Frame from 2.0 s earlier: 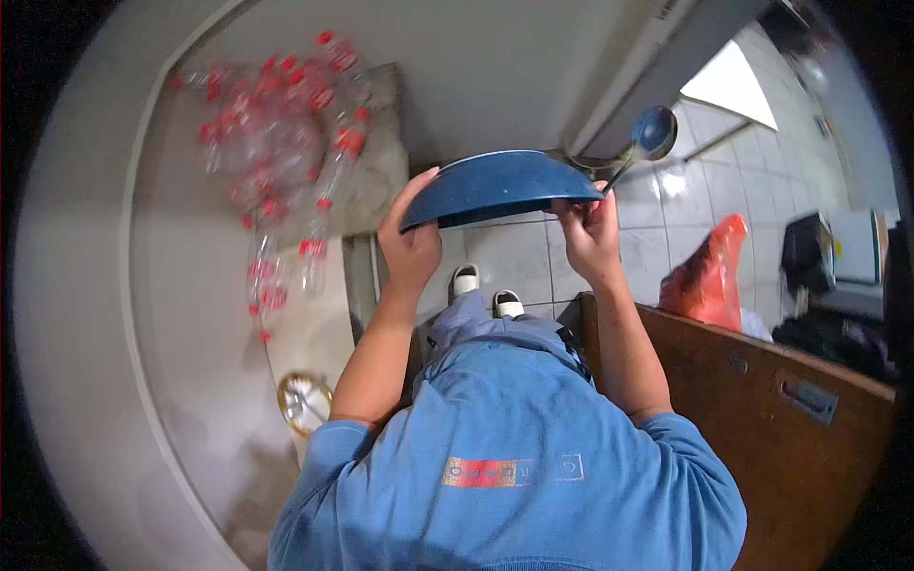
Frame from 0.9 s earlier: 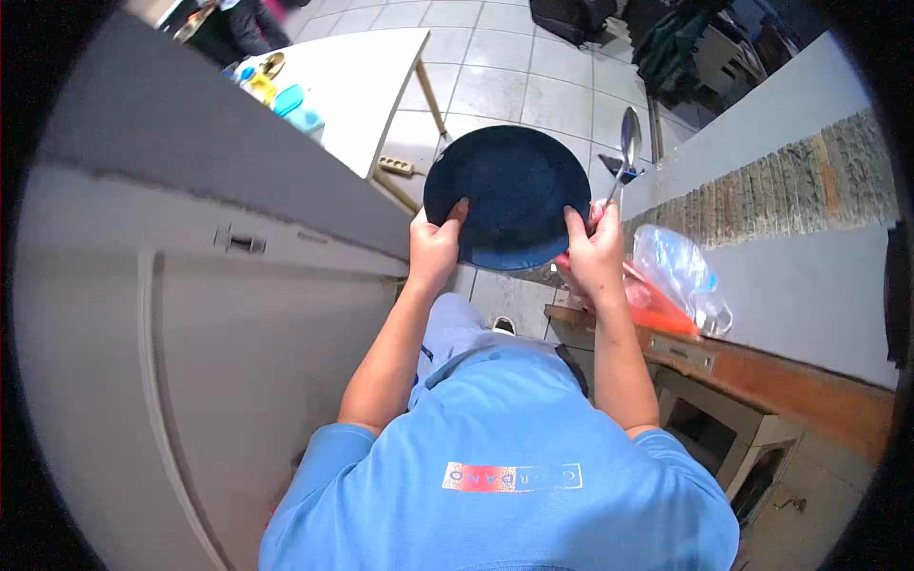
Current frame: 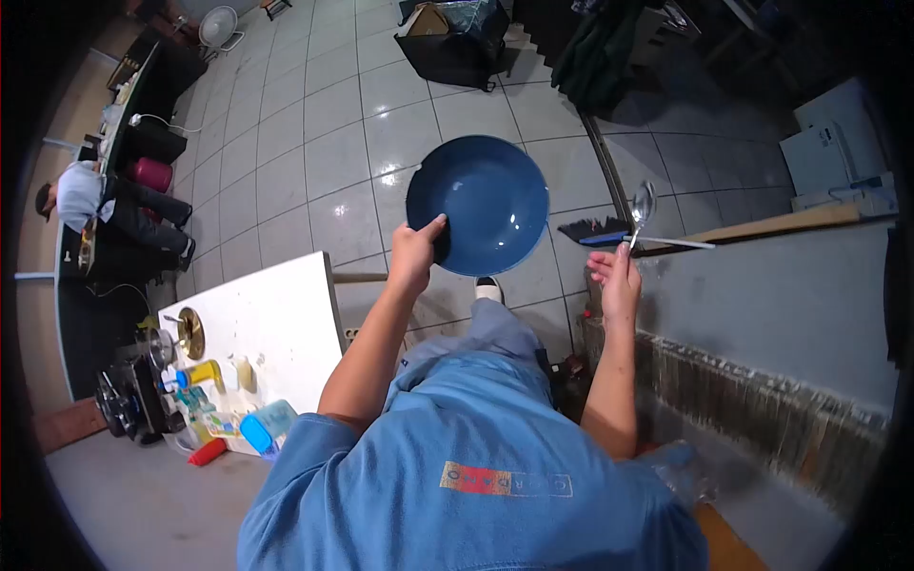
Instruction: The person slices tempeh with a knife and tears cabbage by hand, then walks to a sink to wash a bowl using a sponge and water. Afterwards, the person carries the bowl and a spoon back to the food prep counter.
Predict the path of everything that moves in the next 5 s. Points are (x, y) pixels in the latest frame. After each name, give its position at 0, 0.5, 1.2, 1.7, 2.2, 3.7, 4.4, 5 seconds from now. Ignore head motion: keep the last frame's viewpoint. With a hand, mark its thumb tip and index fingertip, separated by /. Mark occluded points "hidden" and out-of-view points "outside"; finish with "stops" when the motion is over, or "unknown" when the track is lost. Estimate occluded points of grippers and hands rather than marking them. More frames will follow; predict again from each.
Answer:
blue bowl: (477, 206) (336, 59) (251, 10) (213, 14) (191, 22) (133, 74) (122, 93) (121, 93)
metal spoon: (638, 223) outside outside outside outside (141, 58) (123, 89) (122, 93)
left hand: (443, 220)/(445, 219) (321, 82)/(326, 84) (237, 24)/(241, 26) (206, 26)/(209, 28) (184, 33)/(186, 35) (133, 81)/(135, 82) (124, 100)/(126, 100) (124, 99)/(126, 100)
right hand: (624, 245)/(599, 253) (469, 10)/(454, 32) outside outside outside (142, 58)/(145, 56) (126, 87)/(127, 85) (125, 89)/(127, 88)

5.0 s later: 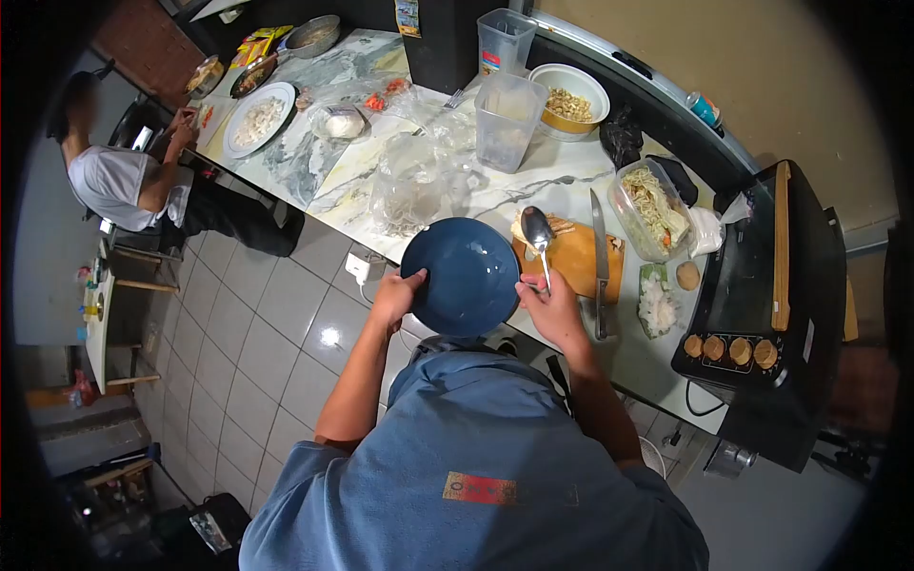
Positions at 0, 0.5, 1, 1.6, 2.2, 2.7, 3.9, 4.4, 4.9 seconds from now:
blue bowl: (460, 277) (429, 285) (395, 288) (400, 265) (450, 239) (453, 227) stops
metal spoon: (543, 250) (498, 155) (418, 117) (413, 103) (571, 126) (593, 171) (488, 242) (486, 242) (496, 249)
crumpled clear plastic bag: (420, 180) (420, 180) (403, 173) (384, 120) (398, 115) stops
left hand: (425, 271)/(428, 273) (395, 288)/(400, 287) (360, 301)/(363, 300) (365, 277)/(369, 278) (415, 241)/(420, 245) (417, 230)/(425, 236) (389, 245)/(407, 272) (424, 284)/(421, 311) (464, 321)/(453, 325)
right hand: (522, 285)/(540, 290) (478, 214)/(509, 198) (410, 162)/(428, 155) (408, 147)/(417, 137) (554, 166)/(579, 171) (584, 199)/(591, 207) (498, 257)/(501, 238) (501, 265)/(506, 241) (579, 286)/(589, 278)

